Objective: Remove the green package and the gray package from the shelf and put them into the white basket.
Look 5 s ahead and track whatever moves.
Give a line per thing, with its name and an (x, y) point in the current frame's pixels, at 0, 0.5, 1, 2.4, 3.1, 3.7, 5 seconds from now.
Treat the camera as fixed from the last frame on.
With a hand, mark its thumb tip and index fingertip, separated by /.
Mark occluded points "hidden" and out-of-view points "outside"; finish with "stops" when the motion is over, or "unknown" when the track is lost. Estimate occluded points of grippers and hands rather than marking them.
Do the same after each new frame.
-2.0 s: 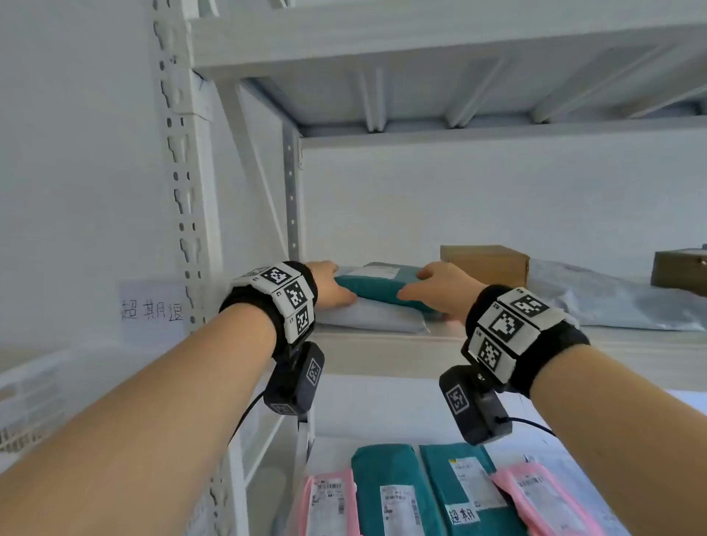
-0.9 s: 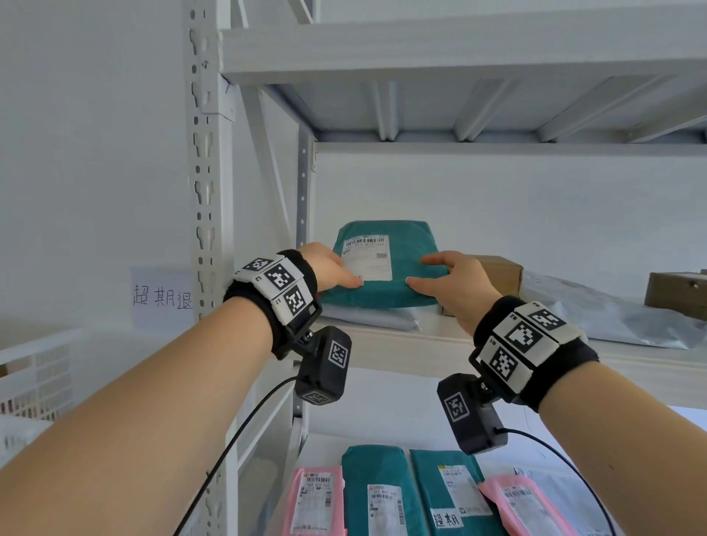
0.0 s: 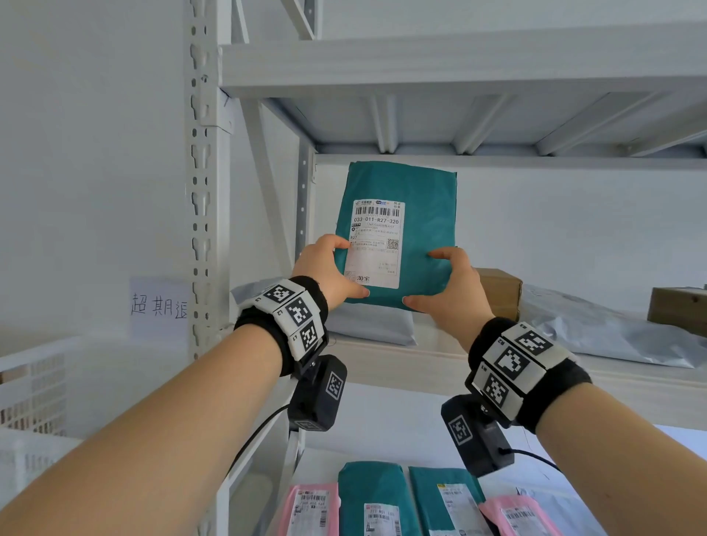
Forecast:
green mailer package: (398, 234) (392, 272) (385, 286) (392, 277) (387, 311) (397, 309) (397, 309)
gray package with yellow-marked label: (365, 324) (365, 324) (355, 325) (325, 276) (301, 233) (436, 249) (401, 239)
left hand: (368, 290)/(345, 243) (360, 299)/(337, 253) (341, 310)/(297, 279) (305, 264)/(298, 221) (283, 212)/(303, 179) (403, 284)/(424, 271) (360, 267)/(302, 221)
right hand: (404, 296)/(430, 252) (399, 281)/(423, 265) (407, 283)/(419, 276) (419, 289)/(420, 284) (416, 300)/(413, 300) (421, 226)/(393, 244) (481, 267)/(502, 213)

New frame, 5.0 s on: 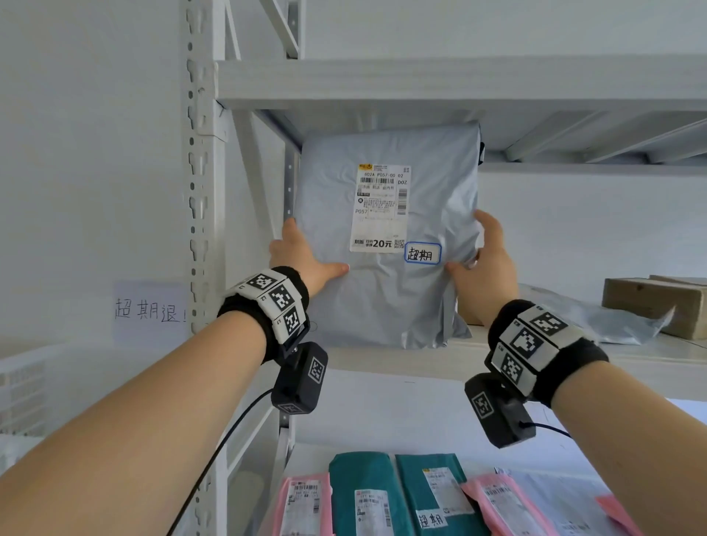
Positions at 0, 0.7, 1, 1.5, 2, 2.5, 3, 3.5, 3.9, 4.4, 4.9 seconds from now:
gray package with yellow-marked label: (387, 238) (424, 228) (436, 232) (408, 247) (76, 291) outside outside outside outside (16, 408) (10, 441)
left hand: (349, 264)/(294, 222) (381, 262)/(318, 205) (388, 265)/(322, 208) (354, 282)/(283, 220) (86, 329)/outside outside outside (17, 347)/(7, 348) (30, 390)/(19, 393) (20, 442)/(5, 446) outside
right hand: (456, 262)/(473, 214) (444, 282)/(491, 212) (453, 286)/(500, 216) (423, 306)/(471, 230) (203, 323)/(264, 262) outside/(54, 315) (62, 329)/(100, 294) (80, 356)/(117, 338) (73, 402)/(107, 381) (61, 457)/(88, 446) (30, 494)/(58, 484)

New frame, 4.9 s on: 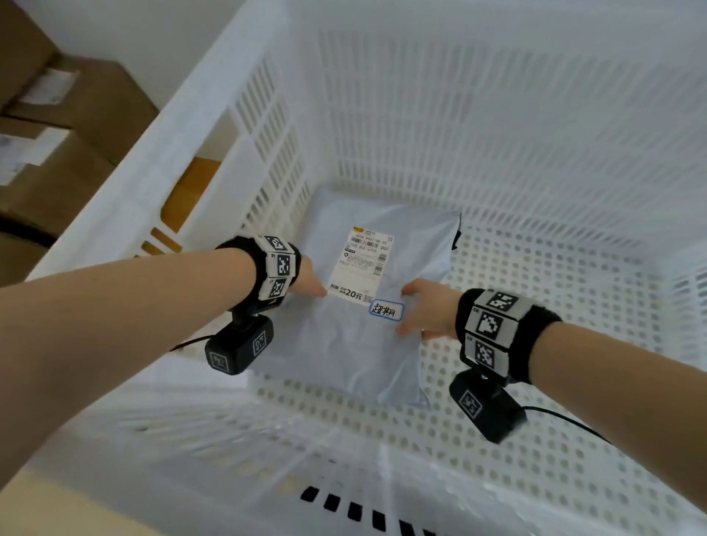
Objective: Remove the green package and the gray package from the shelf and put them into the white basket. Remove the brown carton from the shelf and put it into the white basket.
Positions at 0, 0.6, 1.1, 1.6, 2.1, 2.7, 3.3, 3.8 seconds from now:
gray package with yellow-marked label: (359, 293) (367, 294) (373, 289) (379, 282) (394, 318) (394, 318) (394, 318) hidden
left hand: (324, 293)/(300, 276) (344, 338)/(335, 291) (342, 349)/(340, 280) (344, 337)/(348, 271) (382, 271)/(372, 241) (489, 261)/(471, 213) unknown
right hand: (395, 331)/(400, 294) (410, 344)/(407, 293) (407, 346)/(407, 291) (411, 333)/(412, 276) (410, 278)/(418, 257) (568, 265)/(575, 240) unknown

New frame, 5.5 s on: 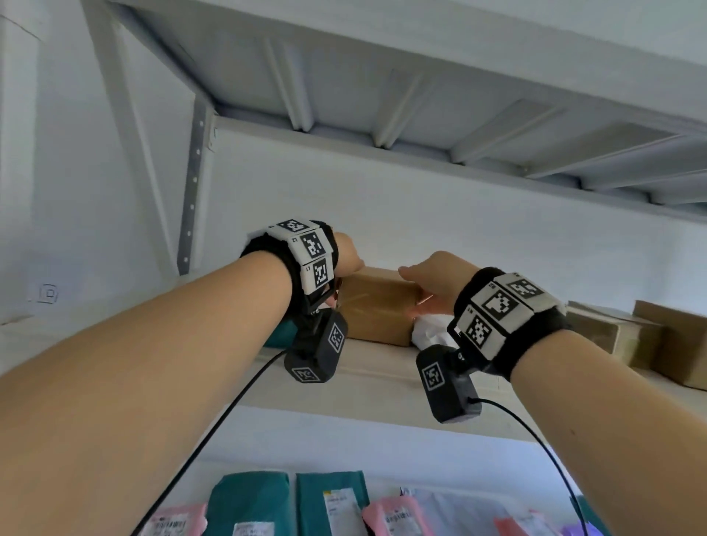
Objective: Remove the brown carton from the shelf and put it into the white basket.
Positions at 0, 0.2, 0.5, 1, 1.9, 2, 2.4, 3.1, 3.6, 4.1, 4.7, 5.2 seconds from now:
small brown carton: (379, 306) (377, 285) (382, 238) (383, 208) (382, 216) (380, 215) (375, 209) (385, 200) (379, 211) (212, 188) outside outside
left hand: (360, 265)/(344, 275) (364, 243)/(361, 261) (369, 226)/(354, 235) (378, 217)/(357, 233) (360, 186)/(345, 203) (362, 183)/(341, 200) (363, 203)/(353, 201) (363, 209)/(363, 203) (353, 219)/(355, 205) (110, 199)/(138, 179) outside outside

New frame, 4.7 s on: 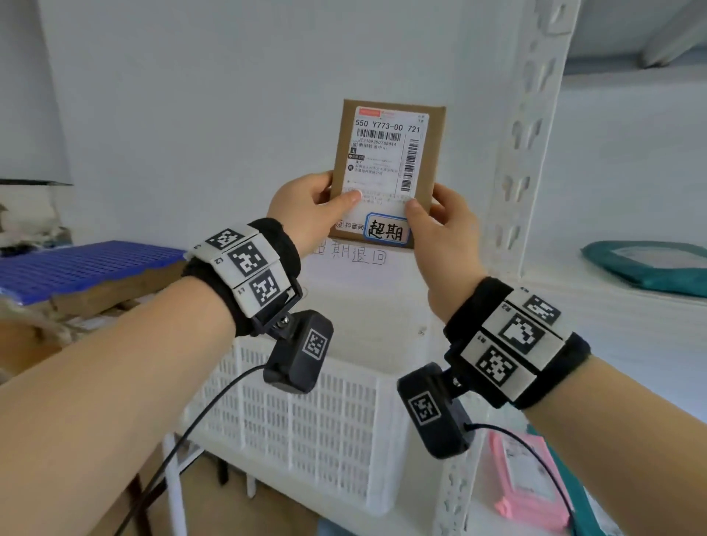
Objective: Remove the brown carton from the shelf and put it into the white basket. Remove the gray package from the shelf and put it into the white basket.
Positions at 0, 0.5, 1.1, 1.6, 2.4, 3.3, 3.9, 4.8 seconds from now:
small brown carton: (387, 174) (337, 215) (359, 308) (377, 364) (393, 382) (390, 386) (390, 386) hidden
left hand: (358, 190)/(364, 181) (323, 220)/(326, 218) (348, 305)/(342, 311) (369, 362)/(364, 368) (379, 377)/(382, 380) (376, 357)/(375, 356) (360, 296)/(366, 299) (479, 326)/(501, 345)
right hand: (413, 199)/(421, 182) (352, 213)/(351, 221) (361, 298)/(364, 306) (376, 358)/(377, 357) (392, 381)/(407, 378) (384, 360)/(390, 364) (375, 295)/(370, 295) (539, 347)/(537, 357)

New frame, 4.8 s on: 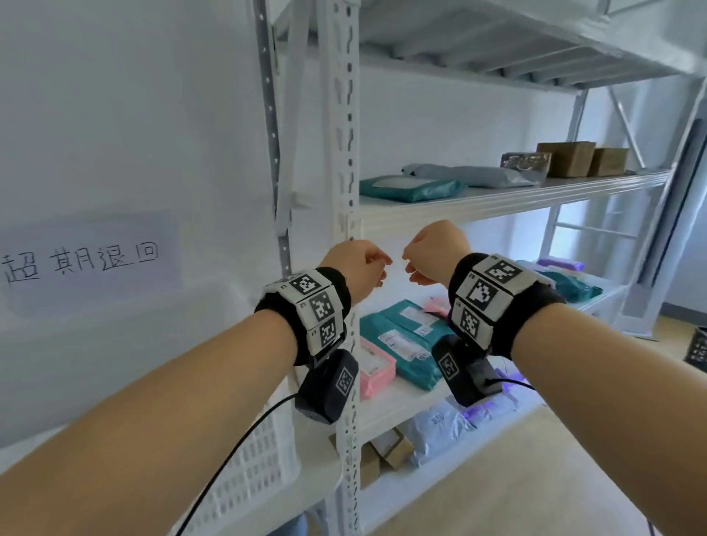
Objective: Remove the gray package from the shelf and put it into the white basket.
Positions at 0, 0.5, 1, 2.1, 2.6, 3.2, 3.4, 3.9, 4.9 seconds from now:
gray package with red scribbles: (473, 176) (473, 176) (473, 176) (493, 177) (491, 163) (493, 140) (491, 133) (485, 133) (426, 124)
left hand: (376, 255)/(389, 262) (530, 180)/(532, 188) (512, 140)/(518, 143) (506, 167)/(481, 162) (502, 158)/(484, 143) (487, 160)/(472, 125) (480, 158)/(469, 121) (475, 159)/(464, 122) (443, 189)/(437, 122)
right hand: (412, 252)/(408, 260) (564, 181)/(556, 190) (548, 147)/(548, 154) (524, 173)/(529, 172) (530, 169)/(516, 153) (535, 149)/(536, 136) (538, 143)/(535, 135) (531, 148)/(530, 136) (485, 175)/(492, 154)

